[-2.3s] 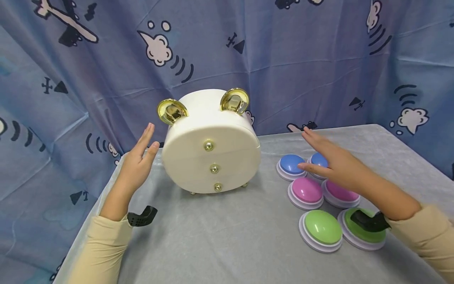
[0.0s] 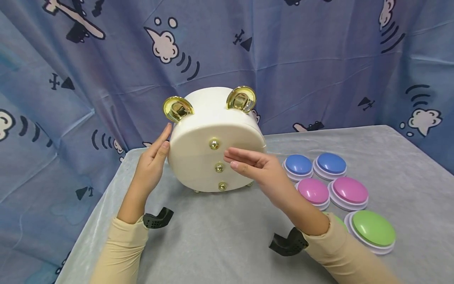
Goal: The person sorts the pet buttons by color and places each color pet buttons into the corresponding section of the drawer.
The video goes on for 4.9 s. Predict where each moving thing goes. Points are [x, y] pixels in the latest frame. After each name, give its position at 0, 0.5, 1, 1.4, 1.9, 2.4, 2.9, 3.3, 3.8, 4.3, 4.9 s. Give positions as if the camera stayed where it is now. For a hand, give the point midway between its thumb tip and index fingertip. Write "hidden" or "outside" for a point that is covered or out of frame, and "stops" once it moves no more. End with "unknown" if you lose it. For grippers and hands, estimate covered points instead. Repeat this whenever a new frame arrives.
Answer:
cream top drawer with gold knob: [214, 140] [214, 140] [214, 140] [214, 139] [214, 140] [215, 141] [215, 142] [215, 143] [214, 145] [215, 146] [217, 152]
right hand: [237, 158] [228, 156] [222, 149] [221, 143] [220, 144] [221, 146] [220, 146] [220, 148] [220, 150] [222, 153] [223, 160]

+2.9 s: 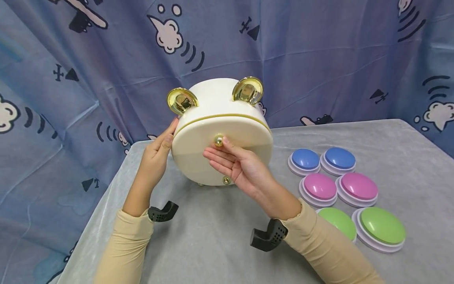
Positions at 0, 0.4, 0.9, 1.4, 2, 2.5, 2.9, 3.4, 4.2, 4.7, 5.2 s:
cream top drawer with gold knob: [220, 136] [220, 137] [219, 139] [220, 141] [222, 147] [223, 151] [223, 152] [223, 157] [223, 161] stops
right hand: [225, 141] [225, 142] [225, 145] [227, 148] [228, 155] [229, 162] [230, 165] [230, 172] [229, 179] [228, 182] [227, 184]

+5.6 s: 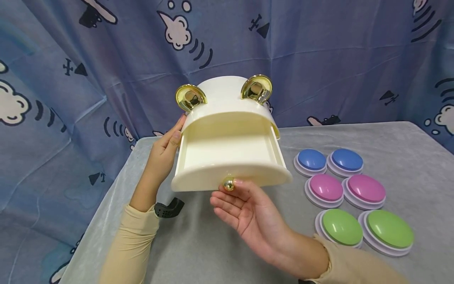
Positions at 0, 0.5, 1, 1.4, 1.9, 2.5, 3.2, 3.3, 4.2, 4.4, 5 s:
right hand: [235, 185] [232, 191] [233, 190] [237, 196] [260, 220] [336, 159] [331, 134] [326, 135] [319, 142] [316, 145] [313, 156]

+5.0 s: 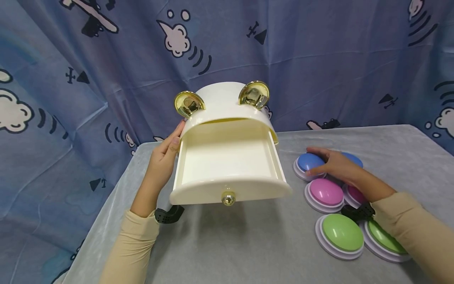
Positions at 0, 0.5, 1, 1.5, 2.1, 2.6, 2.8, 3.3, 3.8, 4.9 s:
blue pet button: [310, 166] [310, 165] [309, 150] [308, 137] [301, 126] [280, 129] [267, 134] [234, 142] [218, 147] [206, 159]
right hand: [313, 160] [313, 163] [313, 145] [312, 132] [306, 121] [284, 123] [272, 129] [240, 139] [222, 145] [209, 157]

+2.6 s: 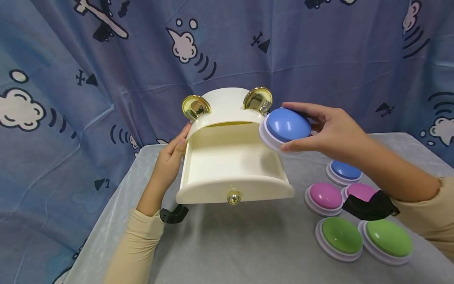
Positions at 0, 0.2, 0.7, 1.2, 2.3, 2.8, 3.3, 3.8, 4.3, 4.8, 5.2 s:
blue pet button: [285, 130] [273, 135] [242, 143] [225, 147] [211, 160] stops
right hand: [288, 126] [276, 131] [246, 141] [228, 146] [214, 158] [213, 158] [216, 156] [241, 143] [287, 135] [320, 131] [342, 129]

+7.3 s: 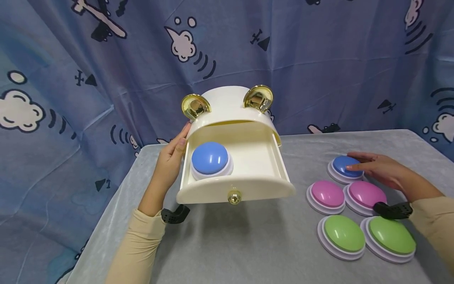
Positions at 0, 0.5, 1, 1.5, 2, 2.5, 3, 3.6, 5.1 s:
blue pet button: [346, 169] [346, 169] [345, 166] [343, 149] [333, 141] [318, 143] [302, 138] [270, 142] [253, 153]
right hand: [355, 160] [353, 165] [353, 162] [352, 145] [344, 137] [327, 138] [311, 133] [280, 136] [260, 149]

